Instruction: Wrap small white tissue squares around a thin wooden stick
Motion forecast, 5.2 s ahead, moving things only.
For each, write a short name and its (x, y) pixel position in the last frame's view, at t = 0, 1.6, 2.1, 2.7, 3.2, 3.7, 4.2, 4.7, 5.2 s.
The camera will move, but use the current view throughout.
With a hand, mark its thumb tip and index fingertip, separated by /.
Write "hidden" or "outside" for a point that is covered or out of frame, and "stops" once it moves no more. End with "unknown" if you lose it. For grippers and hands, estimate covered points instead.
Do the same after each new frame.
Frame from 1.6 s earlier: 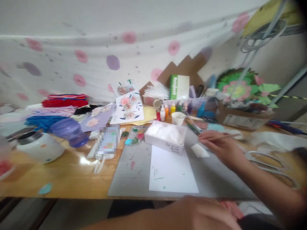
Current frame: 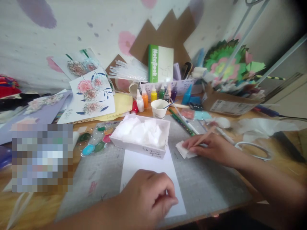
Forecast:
thin wooden stick: (203, 137) hidden hidden (209, 168) (207, 160) (201, 171) (209, 160) (200, 160) (198, 144)
small stack of white tissue squares: (184, 149) (166, 170) (163, 160) (167, 170) (167, 169) (166, 169) (163, 180) (161, 180) (166, 166)
left hand: (170, 197)/(169, 204) (169, 165)/(164, 173) (165, 161)/(163, 162) (164, 164)/(165, 171) (166, 165)/(162, 173) (169, 168)/(161, 173) (166, 164)/(162, 174) (162, 162)/(158, 172) (166, 170)/(155, 159)

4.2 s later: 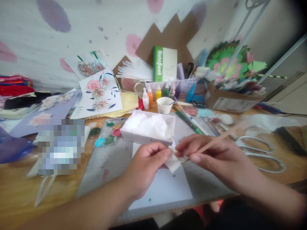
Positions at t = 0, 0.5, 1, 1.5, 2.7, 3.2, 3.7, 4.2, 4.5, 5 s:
thin wooden stick: (214, 141) (207, 143) (204, 132) (207, 142) (210, 139) (212, 141) (212, 140) (214, 142) (213, 145) (212, 145)
small stack of white tissue squares: (173, 162) (171, 164) (175, 153) (174, 157) (171, 154) (170, 152) (169, 152) (169, 152) (168, 152) (167, 152)
left hand: (175, 150)/(171, 160) (170, 150)/(167, 160) (174, 156)/(163, 149) (176, 153)/(173, 157) (176, 156)/(170, 152) (174, 154)/(170, 147) (174, 154)/(170, 146) (175, 155)/(170, 147) (177, 160)/(171, 147) (175, 160)/(170, 148)
right hand: (187, 159)/(192, 164) (180, 159)/(181, 162) (183, 144)/(184, 149) (180, 156)/(179, 161) (184, 154)/(186, 158) (185, 155)/(184, 159) (186, 155)/(185, 161) (185, 157)/(186, 162) (181, 159)/(179, 163) (182, 159)/(181, 163)

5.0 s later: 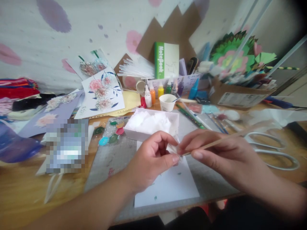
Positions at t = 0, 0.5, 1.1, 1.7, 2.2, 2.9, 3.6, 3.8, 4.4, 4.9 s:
thin wooden stick: (222, 141) (225, 140) (229, 137) (226, 139) (230, 143) (225, 138) (226, 134) (227, 135) (230, 137) (232, 140)
right hand: (189, 156)/(188, 160) (190, 156)/(189, 160) (192, 154)/(192, 161) (190, 153)/(188, 159) (192, 159)/(190, 163) (192, 153)/(191, 157) (194, 150)/(192, 152) (193, 150)/(191, 153) (193, 154)/(194, 161) (190, 154)/(191, 161)

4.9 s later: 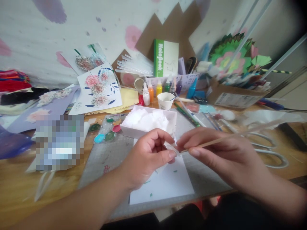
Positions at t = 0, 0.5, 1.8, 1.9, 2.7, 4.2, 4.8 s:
thin wooden stick: (228, 137) (229, 139) (229, 143) (229, 144) (217, 131) (217, 120) (221, 132)
right hand: (186, 151)/(187, 158) (186, 152)/(184, 156) (188, 154)/(184, 158) (187, 154)/(183, 159) (183, 145)/(181, 149) (187, 133)/(186, 136) (187, 148)/(185, 150)

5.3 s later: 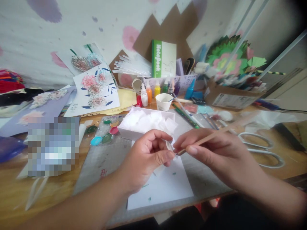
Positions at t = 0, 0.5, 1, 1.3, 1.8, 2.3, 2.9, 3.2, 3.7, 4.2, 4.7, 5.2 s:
thin wooden stick: (215, 135) (220, 129) (218, 129) (215, 132) (219, 133) (220, 138) (224, 138) (220, 138) (225, 143) (222, 137) (219, 137) (221, 139)
small stack of white tissue squares: (169, 147) (173, 152) (175, 154) (173, 162) (172, 163) (170, 161) (168, 161) (166, 163) (167, 158) (167, 157) (170, 161) (170, 163)
left hand: (177, 152)/(171, 142) (174, 154)/(173, 145) (175, 153)/(177, 148) (178, 155)/(172, 157) (178, 157)/(176, 159) (179, 158)/(175, 161) (178, 158)/(173, 160) (177, 158)/(172, 163) (176, 154)/(170, 161) (172, 146)/(169, 152) (175, 152)/(172, 158) (176, 154)/(173, 160)
right hand: (184, 151)/(183, 153) (191, 145)/(188, 147) (193, 146)/(189, 146) (186, 148)/(183, 149) (192, 149)/(191, 151) (187, 155)/(190, 160) (190, 153)/(190, 159) (187, 153)/(187, 158) (183, 156)/(181, 159) (185, 151)/(183, 155) (185, 151)/(182, 152) (185, 155)/(183, 157)

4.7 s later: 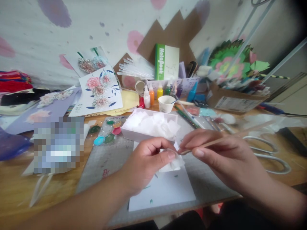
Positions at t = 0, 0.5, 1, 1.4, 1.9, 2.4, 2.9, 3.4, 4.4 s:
thin wooden stick: (223, 139) (225, 141) (221, 140) (216, 142) (215, 142) (217, 131) (213, 134) (209, 113) (179, 100)
small stack of white tissue squares: (173, 163) (172, 165) (173, 165) (172, 164) (171, 163) (166, 165) (162, 166) (157, 168) (157, 168)
single thin white tissue square: hidden hidden hidden hidden hidden (173, 148) (174, 147) (171, 138) (151, 123)
left hand: (178, 153)/(175, 159) (179, 155)/(176, 161) (179, 155)/(175, 160) (177, 150)/(171, 159) (175, 149)/(173, 155) (171, 149)/(164, 148) (175, 150)/(168, 157) (167, 142)/(160, 149) (140, 126)/(142, 130)
right hand: (188, 152)/(185, 153) (188, 156)/(186, 158) (187, 157)/(186, 160) (186, 158)/(184, 161) (185, 157)/(186, 164) (189, 146)/(189, 150) (183, 148)/(184, 152) (189, 121)/(189, 124) (157, 122)/(155, 125)

